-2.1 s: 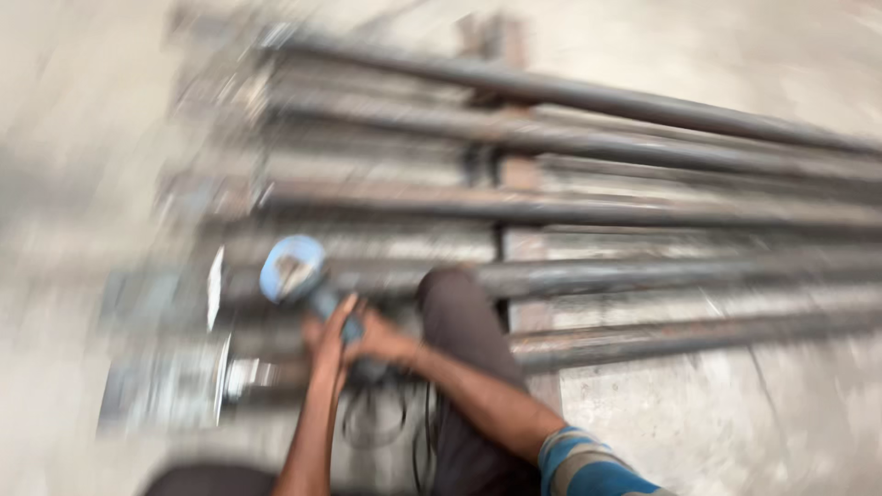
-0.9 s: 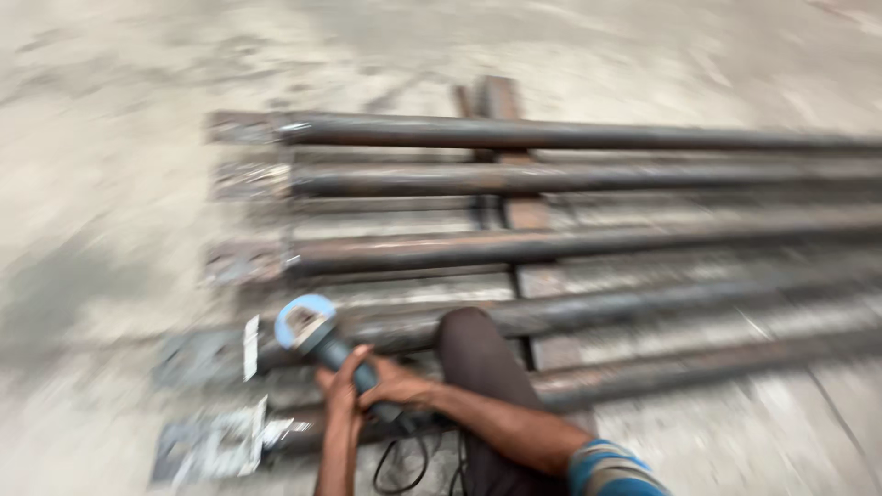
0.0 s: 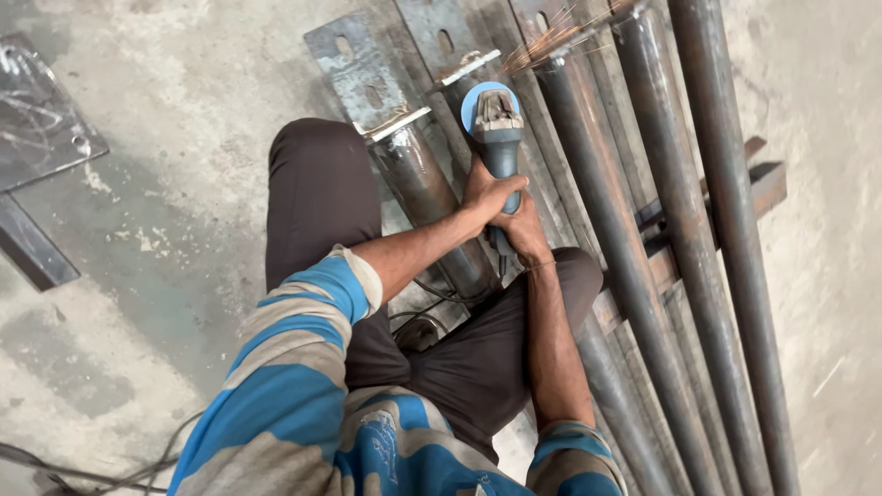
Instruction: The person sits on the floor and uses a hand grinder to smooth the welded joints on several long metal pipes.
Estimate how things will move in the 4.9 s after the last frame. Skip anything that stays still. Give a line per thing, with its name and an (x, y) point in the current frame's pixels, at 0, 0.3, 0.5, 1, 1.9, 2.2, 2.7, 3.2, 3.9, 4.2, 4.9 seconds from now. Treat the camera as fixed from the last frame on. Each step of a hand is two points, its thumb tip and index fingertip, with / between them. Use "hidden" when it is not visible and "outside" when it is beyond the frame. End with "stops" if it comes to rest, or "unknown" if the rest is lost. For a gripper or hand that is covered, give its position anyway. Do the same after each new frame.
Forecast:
angle grinder with blue disc: (499, 149) (490, 144) (481, 144) (484, 154) (499, 153) (489, 156) (486, 152) (499, 150) (514, 140) (507, 145) (492, 151)
left hand: (523, 179)/(500, 156) (522, 173)/(500, 156) (514, 168)/(496, 158) (516, 172)/(506, 170) (527, 170)/(518, 171) (523, 170)/(511, 166) (525, 164)/(515, 164) (535, 170)/(517, 166) (541, 162)/(508, 150) (536, 167)/(502, 153) (524, 167)/(514, 166)
right hand: (482, 211)/(494, 193) (486, 210)/(501, 187) (489, 212)/(502, 184) (495, 222)/(509, 185) (504, 218)/(519, 181) (505, 218)/(523, 175) (510, 213)/(522, 169) (509, 214)/(526, 184) (508, 205)/(521, 179) (503, 208)/(519, 182) (503, 209)/(520, 175)

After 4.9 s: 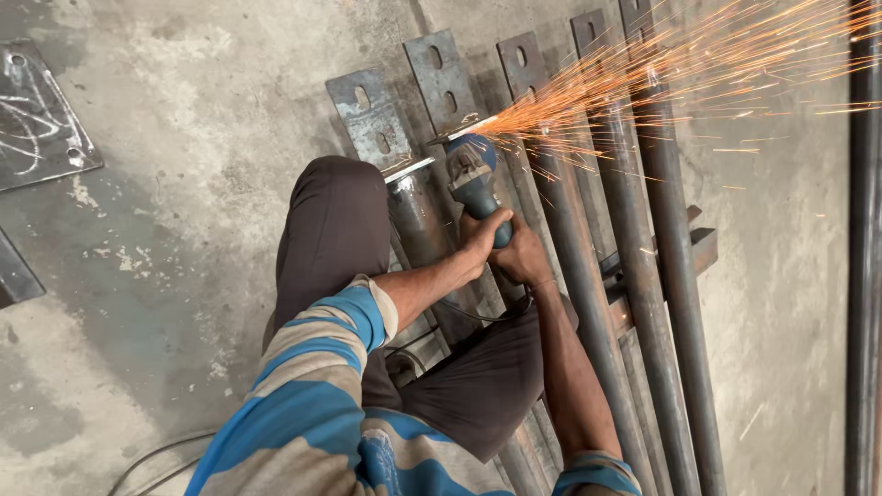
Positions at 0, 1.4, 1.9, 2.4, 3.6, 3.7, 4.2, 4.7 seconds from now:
angle grinder with blue disc: (478, 194) (504, 167) (521, 171) (521, 168) (514, 170) stops
left hand: (508, 213)/(496, 210) (515, 190)/(500, 187) (537, 180)/(521, 180) (533, 169)/(520, 173) (520, 197)/(503, 169) (519, 198)/(502, 167) (523, 201)/(510, 179) (529, 194)/(513, 184)
right hand: (485, 249)/(502, 219) (473, 208)/(475, 198) (511, 200)/(502, 191) (527, 193)/(507, 190) (492, 213)/(478, 201) (492, 215)/(480, 201) (486, 212)/(476, 201) (500, 208)/(488, 195)

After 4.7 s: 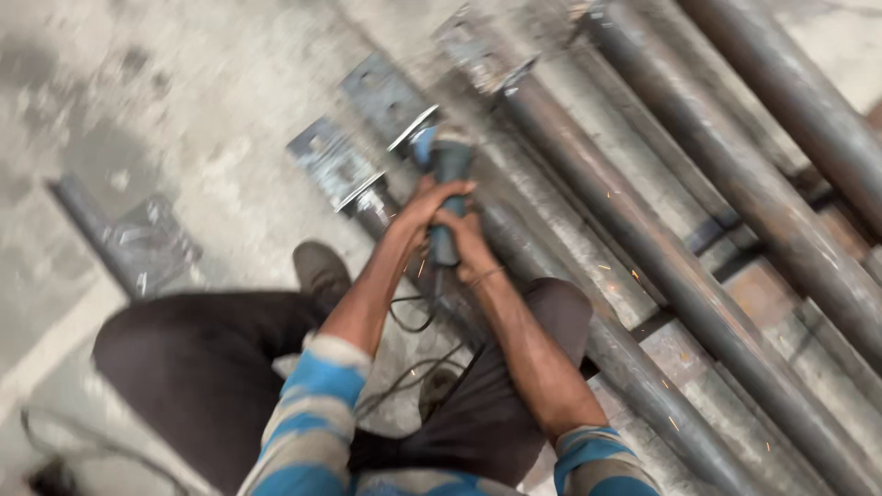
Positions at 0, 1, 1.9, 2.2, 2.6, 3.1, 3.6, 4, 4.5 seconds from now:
angle grinder with blue disc: (448, 172) (454, 164) (465, 169) (460, 170) (456, 179) (465, 178) (465, 181) (486, 184) (489, 179)
left hand: (468, 184)/(462, 181) (473, 173)/(467, 173) (481, 181)/(469, 174) (479, 178)/(469, 178) (476, 181)/(470, 191) (482, 180)/(473, 192) (492, 191)/(486, 197) (508, 195)/(491, 192) (514, 192)/(496, 190)
right hand: (434, 211)/(433, 204) (451, 206)/(444, 206) (458, 213)/(453, 211) (459, 211)/(454, 210) (460, 214)/(455, 220) (459, 216)/(455, 221) (471, 237)/(472, 222) (489, 242)/(493, 223) (501, 242)/(507, 217)

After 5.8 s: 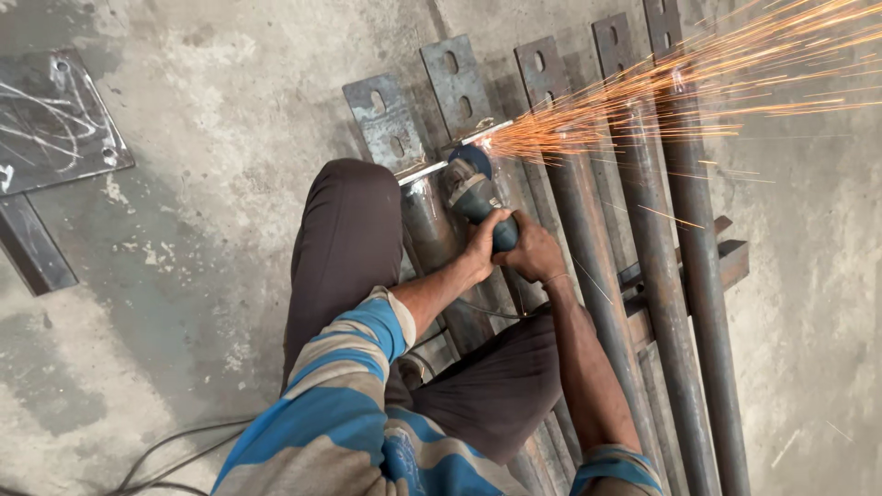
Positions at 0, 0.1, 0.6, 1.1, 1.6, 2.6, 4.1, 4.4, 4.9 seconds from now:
angle grinder with blue disc: (477, 200) (474, 200) (482, 201) (479, 202) (483, 197) (519, 172) (511, 166) (513, 156) (532, 113)
left hand: (505, 212)/(506, 211) (504, 212)/(505, 211) (509, 213)/(508, 214) (510, 213)/(506, 211) (509, 209)/(507, 212) (543, 193)/(522, 185) (522, 191)/(505, 171) (525, 183)/(510, 165) (545, 143)/(534, 147)
right hand: (496, 259)/(514, 213) (496, 260)/(513, 215) (501, 262)/(517, 219) (495, 259)/(512, 217) (497, 256)/(517, 210) (507, 223)/(505, 211) (487, 211)/(483, 195) (487, 209)/(491, 187) (503, 173)/(516, 147)

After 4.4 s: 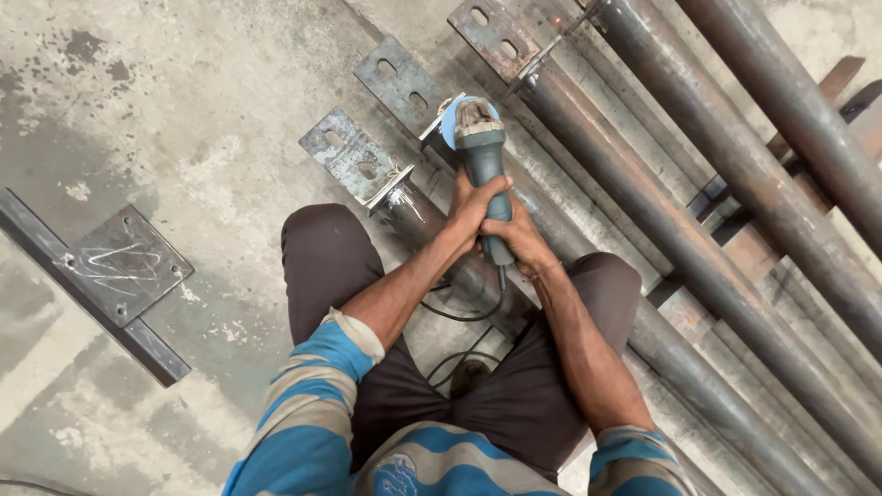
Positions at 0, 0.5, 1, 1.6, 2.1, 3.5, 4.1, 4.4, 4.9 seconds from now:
angle grinder with blue disc: (482, 160) (476, 114) (490, 121) (468, 135) (468, 126) (494, 149) (479, 153) (483, 164) (505, 166)
left hand: (505, 179)/(490, 167) (503, 132)/(500, 139) (512, 137)/(508, 139) (493, 152)/(489, 155) (494, 141)/(492, 144) (520, 158)/(498, 161) (503, 162)/(484, 160) (506, 173)/(483, 168) (527, 178)/(492, 174)
right hand: (482, 222)/(482, 197) (477, 182)/(483, 150) (479, 179)/(484, 158) (470, 204)/(478, 163) (473, 194)/(480, 158) (493, 199)/(493, 189) (485, 207)/(484, 194) (485, 214)/(484, 199) (505, 221)/(505, 207)

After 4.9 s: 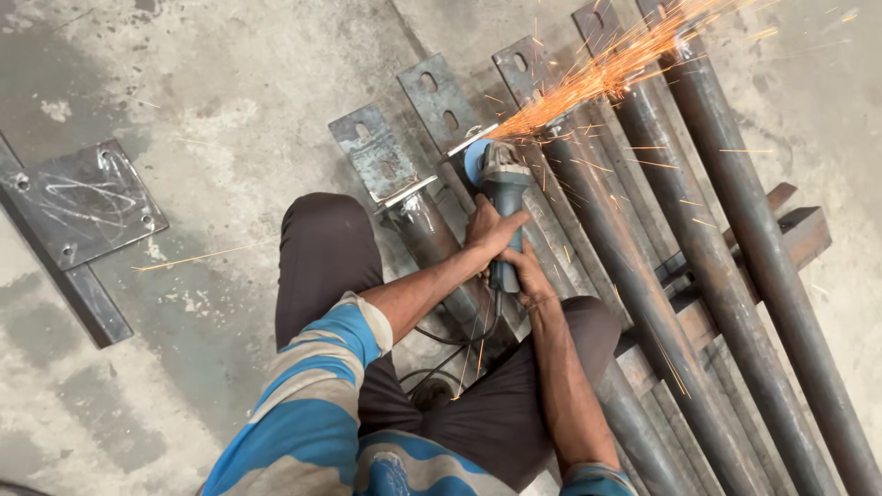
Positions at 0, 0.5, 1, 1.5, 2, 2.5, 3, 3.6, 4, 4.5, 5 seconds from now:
angle grinder with blue disc: (504, 197) (497, 192) (494, 198) (489, 208) (500, 205) (499, 209) (500, 215) (497, 220) (499, 216) (487, 224) (518, 176)
left hand: (523, 213)/(488, 201) (519, 206)/(492, 203) (518, 209)/(490, 204) (519, 218)/(496, 210) (524, 218)/(501, 208) (523, 219)/(490, 211) (524, 224)/(497, 219) (523, 230)/(492, 223) (527, 229)/(523, 232) (516, 231)/(505, 229) (542, 189)/(529, 196)
right hand: (495, 249)/(495, 235) (500, 248)/(501, 231) (507, 255)/(508, 235) (509, 267)/(515, 235) (513, 265)/(523, 235) (512, 266)/(517, 241) (510, 268)/(514, 246) (509, 277)/(515, 245) (509, 278)/(516, 237) (505, 284)/(510, 238) (516, 231)/(520, 217)

